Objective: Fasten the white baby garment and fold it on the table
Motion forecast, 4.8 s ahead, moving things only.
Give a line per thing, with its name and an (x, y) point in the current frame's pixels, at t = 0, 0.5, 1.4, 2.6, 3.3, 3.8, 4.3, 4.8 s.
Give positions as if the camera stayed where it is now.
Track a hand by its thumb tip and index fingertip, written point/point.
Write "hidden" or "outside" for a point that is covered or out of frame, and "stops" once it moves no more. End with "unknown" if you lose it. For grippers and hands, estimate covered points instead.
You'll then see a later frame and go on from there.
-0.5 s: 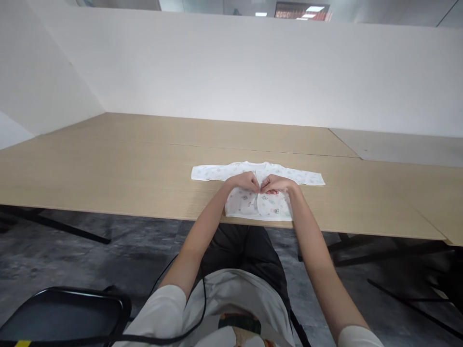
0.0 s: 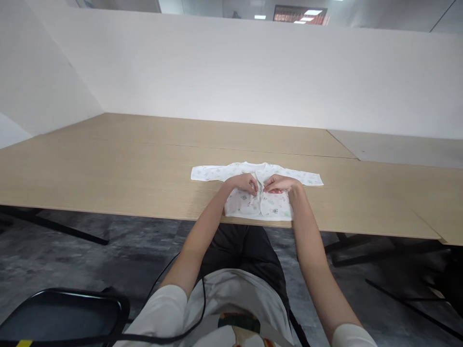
left hand: (255, 197)/(258, 194) (252, 171)/(254, 172) (257, 171)/(258, 171) (253, 178)/(258, 181) (257, 180)/(261, 180) (258, 180)/(261, 174) (254, 182)/(256, 181) (257, 194)/(261, 193)
right hand: (264, 194)/(271, 194) (255, 171)/(260, 175) (261, 173)/(259, 176) (256, 177)/(264, 183) (263, 182)/(264, 184) (260, 183)/(263, 184) (260, 181)/(268, 183) (260, 195)/(268, 193)

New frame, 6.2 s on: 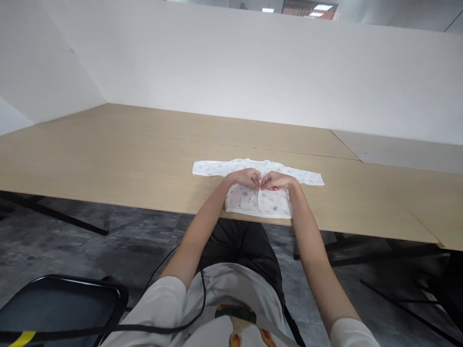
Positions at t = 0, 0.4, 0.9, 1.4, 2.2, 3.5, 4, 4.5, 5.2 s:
right hand: (261, 191)/(263, 191) (261, 192)/(261, 193) (262, 192)/(264, 193) (262, 191)/(267, 190) (261, 190)/(266, 189) (261, 188)/(265, 188) (261, 188)/(264, 188) (258, 191)/(267, 189) (268, 185)/(271, 181)

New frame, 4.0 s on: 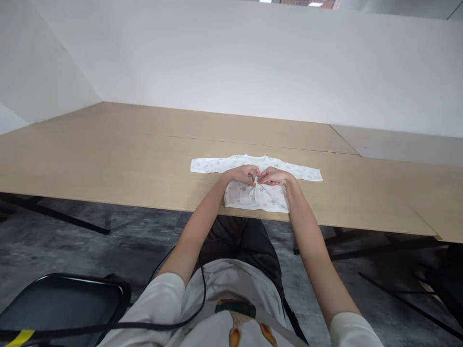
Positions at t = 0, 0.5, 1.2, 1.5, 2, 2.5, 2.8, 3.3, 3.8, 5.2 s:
white patterned baby shirt: (256, 185) (256, 185) (259, 184) (259, 184) (257, 183) (263, 132) (254, 179) (254, 184) stops
left hand: (254, 187)/(259, 178) (255, 187)/(256, 174) (258, 181)/(255, 176) (259, 180)/(253, 174) (219, 162)/(216, 160) (207, 112)/(198, 105) (192, 163)/(193, 165) (178, 174)/(179, 169) (190, 184)/(189, 177) (189, 181)/(188, 176)
right hand: (260, 185)/(263, 185) (257, 188)/(265, 186) (266, 181)/(270, 178) (264, 181)/(269, 178) (299, 169)/(298, 168) (337, 128)/(339, 132) (330, 178)/(326, 178) (333, 193)/(335, 192) (329, 197)/(329, 193) (248, 217)/(239, 216)

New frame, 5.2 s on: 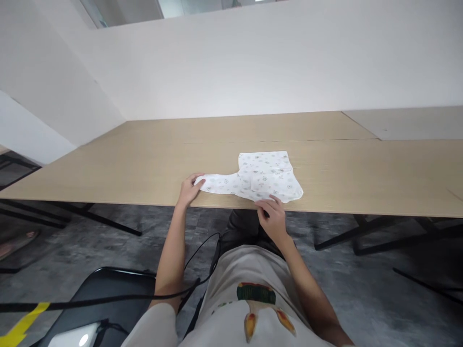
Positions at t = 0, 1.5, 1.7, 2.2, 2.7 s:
white patterned baby shirt: (265, 176) (267, 174) (267, 174) (268, 177) (270, 187)
left hand: (205, 180)/(204, 176) (283, 189)/(282, 180) (284, 193)/(283, 180) (237, 194)/(246, 188) (237, 191)/(245, 186)
right hand: (261, 207)/(253, 207) (249, 250)/(241, 253) (249, 249)/(241, 253) (304, 192)/(295, 187) (310, 195)/(302, 191)

